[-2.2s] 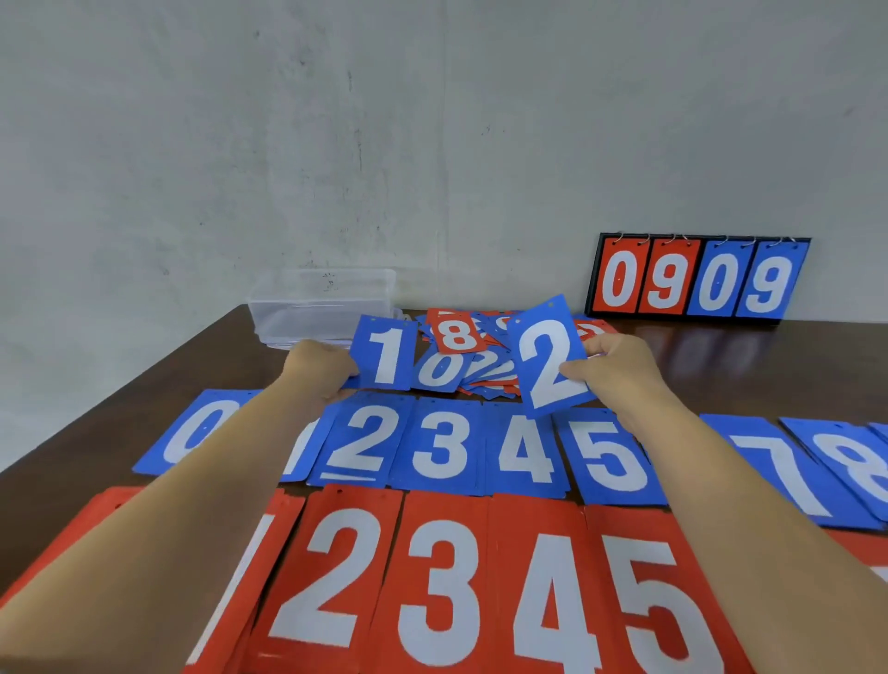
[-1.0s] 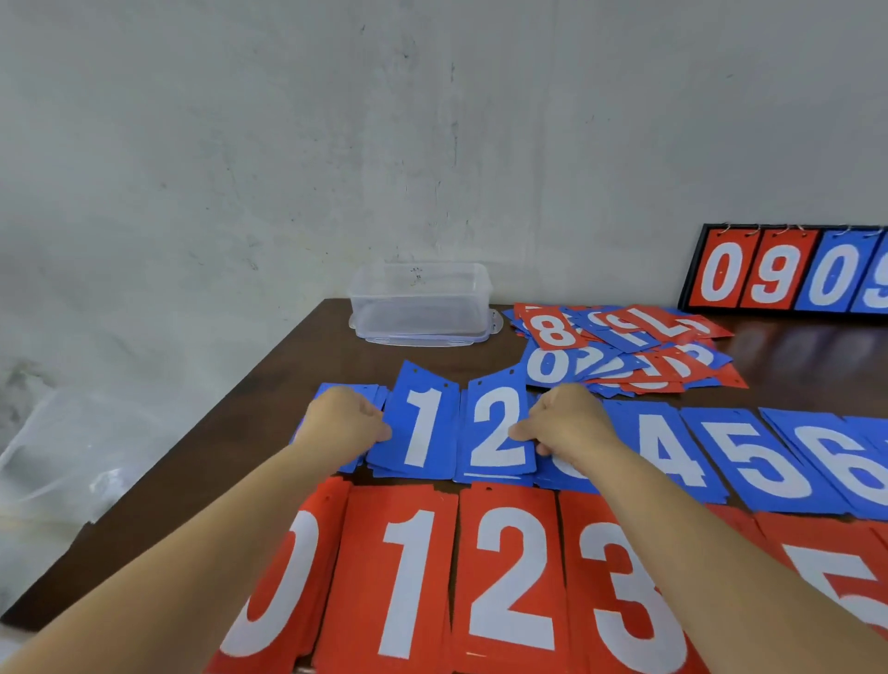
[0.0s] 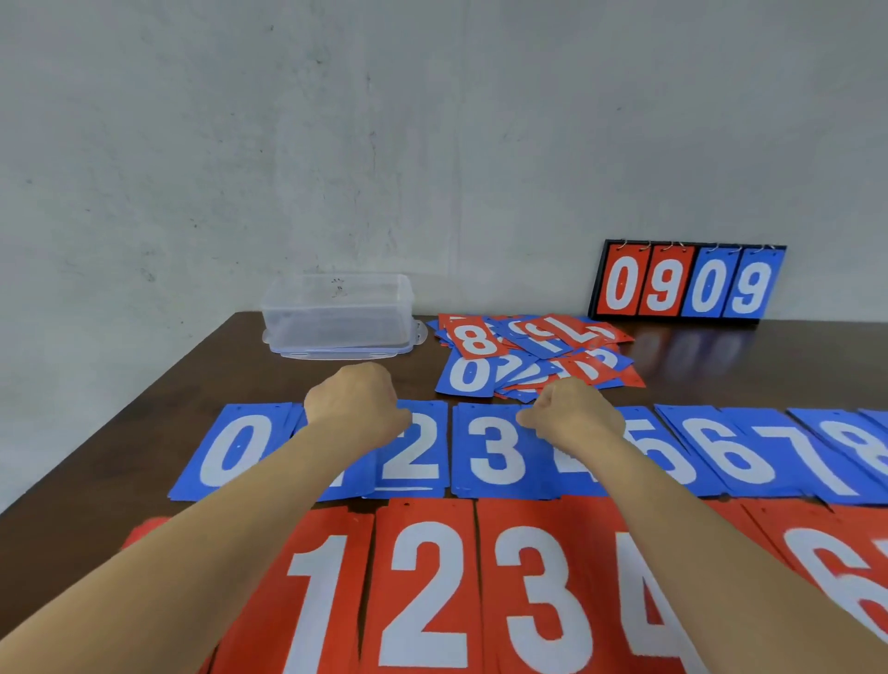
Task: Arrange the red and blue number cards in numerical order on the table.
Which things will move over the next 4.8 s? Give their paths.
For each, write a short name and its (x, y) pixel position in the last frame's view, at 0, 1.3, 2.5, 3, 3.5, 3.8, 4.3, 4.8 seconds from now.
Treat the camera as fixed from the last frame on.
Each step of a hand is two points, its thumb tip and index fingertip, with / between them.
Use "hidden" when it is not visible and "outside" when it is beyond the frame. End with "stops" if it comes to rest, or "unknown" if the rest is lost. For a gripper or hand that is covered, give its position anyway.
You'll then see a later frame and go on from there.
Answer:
red number 7 card: (576, 331) (568, 329) (427, 349) (402, 348) (440, 338) (488, 354) (624, 391) (783, 420)
red number 8 card: (472, 338) (472, 338) (473, 337) (468, 336) (524, 300) (577, 302) (756, 347) outside
left hand: (395, 409)/(386, 406) (472, 373)/(467, 379) (413, 356)/(417, 362) (392, 353)/(394, 361) (430, 348)/(433, 354) (477, 365)/(482, 372) (621, 401)/(606, 392) (795, 421)/(781, 416)
right hand: (522, 412)/(541, 423) (566, 342)/(598, 324) (474, 338)/(495, 333) (487, 339)/(496, 335) (536, 327)/(539, 321) (598, 330)/(609, 320) (790, 377)/(784, 374) outside

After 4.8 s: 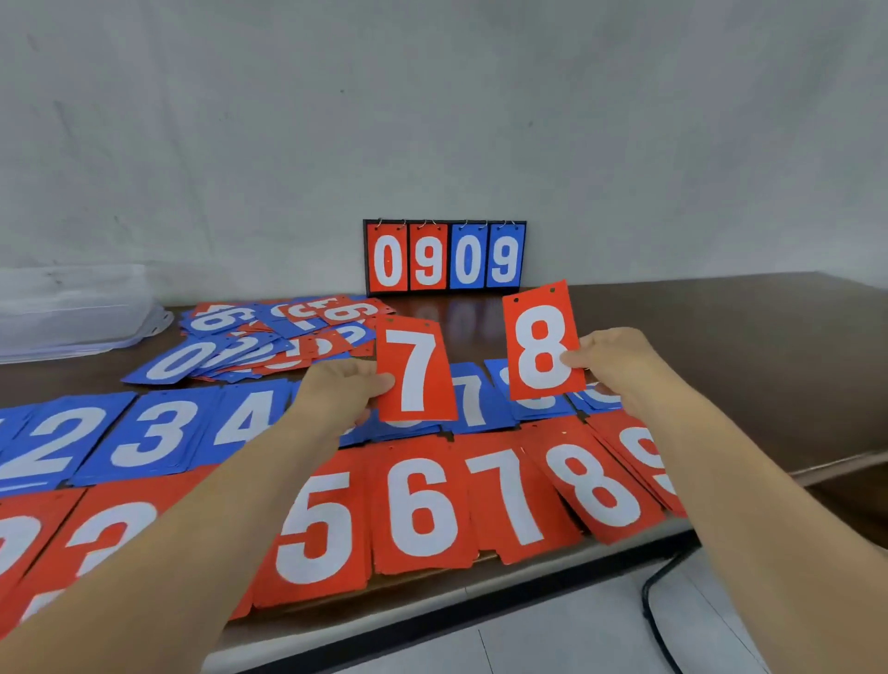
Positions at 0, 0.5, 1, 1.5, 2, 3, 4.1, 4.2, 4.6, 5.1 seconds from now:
red number 7 card: (413, 370) (491, 445) (508, 488) stops
red number 8 card: (542, 342) (594, 436) (591, 476) stops
blue number 0 card: (178, 363) (178, 363) (178, 363) (178, 363) (178, 363) (176, 360) (150, 328) (154, 325) (84, 336) outside
blue number 9 card: hidden hidden hidden hidden (231, 348) (211, 341) (209, 326) (208, 324) (230, 331) (128, 365)
left hand: (391, 369)/(384, 366) (477, 440)/(457, 421) (491, 474)/(471, 469) (490, 442)/(457, 399) (303, 385)/(285, 349) (165, 359)/(138, 350) (116, 339)/(114, 341) (123, 344)/(120, 343) (42, 357)/(44, 347) outside
right hand: (563, 358)/(571, 364) (624, 443)/(618, 420) (623, 464)/(621, 444) (586, 434)/(578, 410) (385, 369)/(388, 348) (245, 330)/(288, 332) (280, 324)/(281, 317) (280, 322)/(278, 315) (299, 316)/(303, 313) (204, 349)/(214, 348)

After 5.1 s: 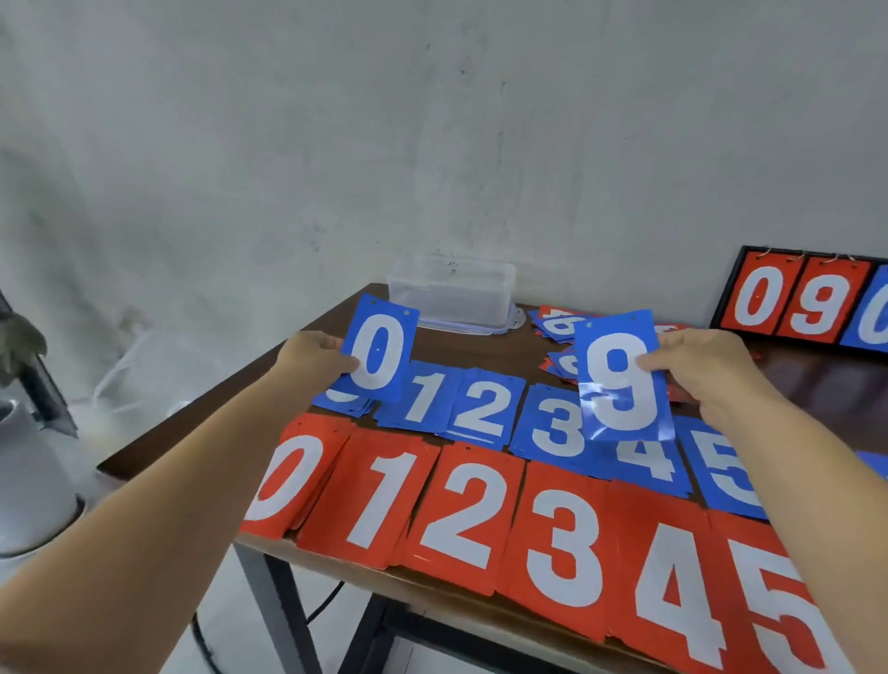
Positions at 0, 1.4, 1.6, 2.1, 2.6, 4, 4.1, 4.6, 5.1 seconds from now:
blue number 0 card: (376, 349) (354, 379) stops
blue number 9 card: (622, 377) (768, 443) outside outside outside hidden hidden hidden hidden
blue number 9 card: (566, 364) (566, 364) (566, 364) (566, 364) (566, 364) (566, 364) (566, 364) (592, 371) (597, 366)
left hand: (353, 363)/(351, 359) (489, 386)/(484, 353) (606, 411)/(598, 376) (835, 474)/(802, 419) (842, 484)/(804, 411) (561, 332)/(548, 321) (570, 331)/(553, 317) (572, 337)/(547, 313) (568, 331)/(550, 318)
right hand: (642, 369)/(648, 370) (787, 419)/(800, 408) outside outside outside (626, 355)/(663, 350) (606, 352)/(659, 343) (599, 368)/(650, 357) (616, 370)/(643, 333)

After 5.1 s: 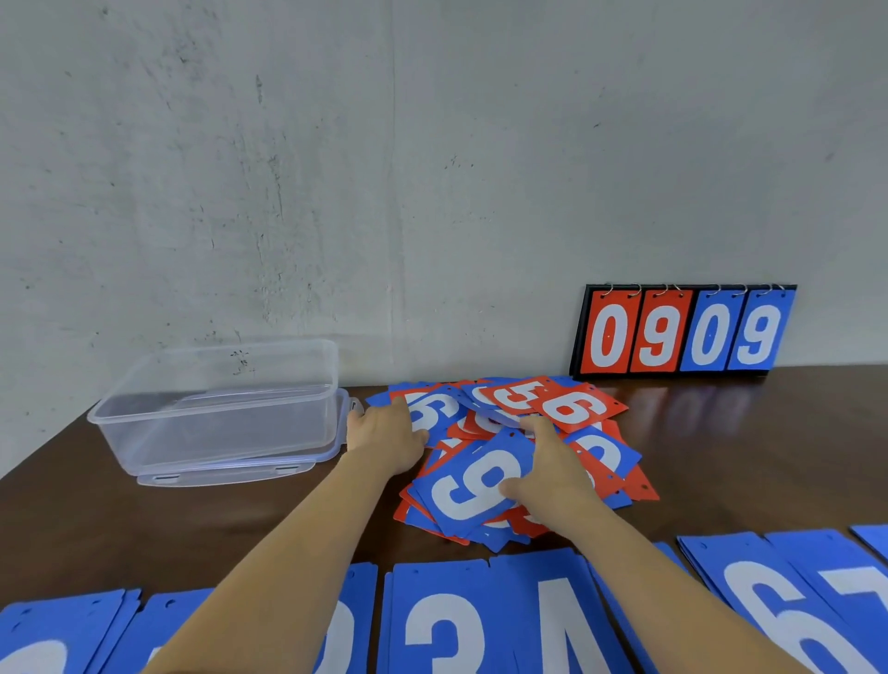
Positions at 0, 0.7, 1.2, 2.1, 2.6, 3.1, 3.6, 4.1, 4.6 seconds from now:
blue number 6 card: (430, 413) (424, 418) (423, 388) (681, 577) (790, 598) (743, 604) stops
blue number 9 card: (475, 484) (486, 469) (562, 428) outside outside outside outside stops
left hand: (425, 423)/(399, 405) (406, 419)/(388, 395) (400, 412)/(393, 378) (674, 613)/(686, 659) (799, 616)/(828, 641) (778, 632)/(715, 571) (789, 630)/(719, 537) (629, 584)/(582, 513) (427, 514)/(401, 459)
right hand: (499, 483)/(518, 418) (508, 455)/(518, 448) (587, 403)/(575, 389) outside outside outside outside (820, 480)/(808, 402) (627, 472)/(630, 421)

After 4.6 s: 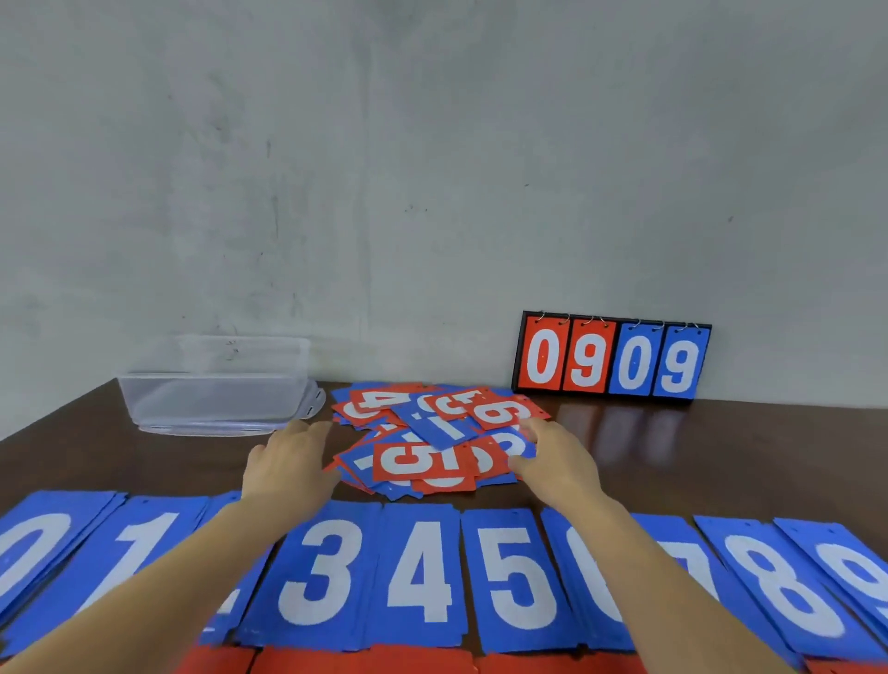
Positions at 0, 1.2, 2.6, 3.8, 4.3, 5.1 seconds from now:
red number 5 card: (413, 460) (426, 435) (382, 381) (453, 666) outside outside
red number 6 card: (504, 413) (470, 433) (491, 383) (685, 609) outside outside
left hand: (338, 460)/(329, 421) (390, 433)/(379, 417) (355, 402)/(349, 397) outside outside outside
right hand: (507, 451)/(521, 415) (475, 427)/(479, 431) (498, 397)/(504, 392) outside/(742, 662) outside outside

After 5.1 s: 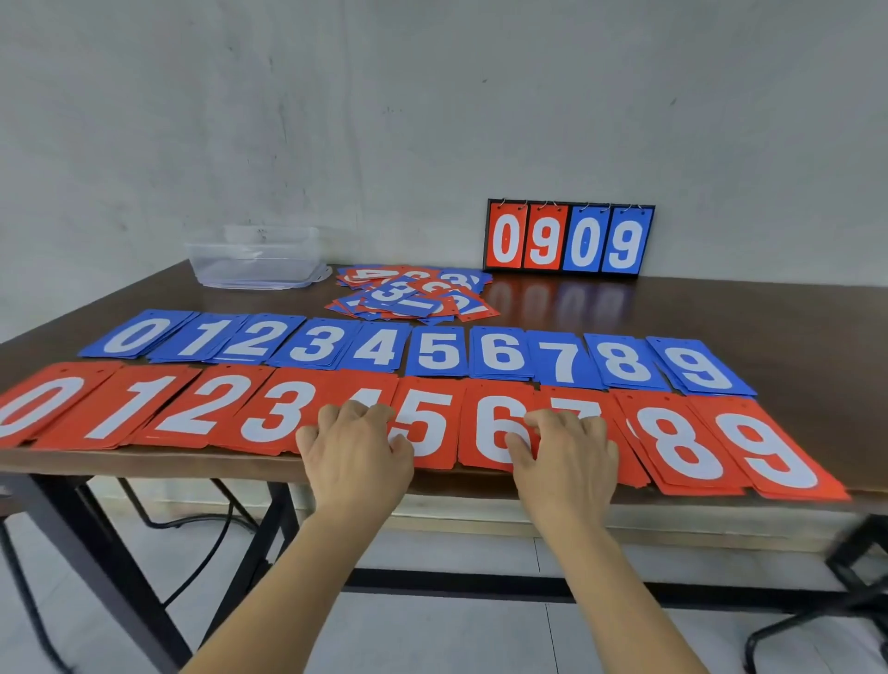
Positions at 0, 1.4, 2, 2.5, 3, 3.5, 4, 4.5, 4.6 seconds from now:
blue number 3 card: (391, 292) (391, 292) (394, 288) (356, 255) (303, 238) (257, 238) (256, 289) (317, 329) (314, 331)
blue number 1 card: (413, 304) (413, 304) (418, 310) (406, 292) (372, 253) (227, 233) (172, 286) (196, 325) (198, 329)
left hand: (399, 419)/(389, 399) (353, 285)/(344, 282) (384, 287)/(369, 286) (331, 261)/(330, 264) (277, 250)/(279, 254) (233, 257)/(229, 258) (152, 296)/(147, 287) (186, 323)/(175, 318) (188, 328)/(178, 324)
right hand: (507, 423)/(527, 405) (408, 294)/(434, 299) (404, 312)/(435, 295) (431, 281)/(428, 283) (386, 275)/(389, 265) (281, 263)/(265, 259) (262, 286)/(279, 297) (323, 325)/(342, 331) (325, 329)/(336, 329)

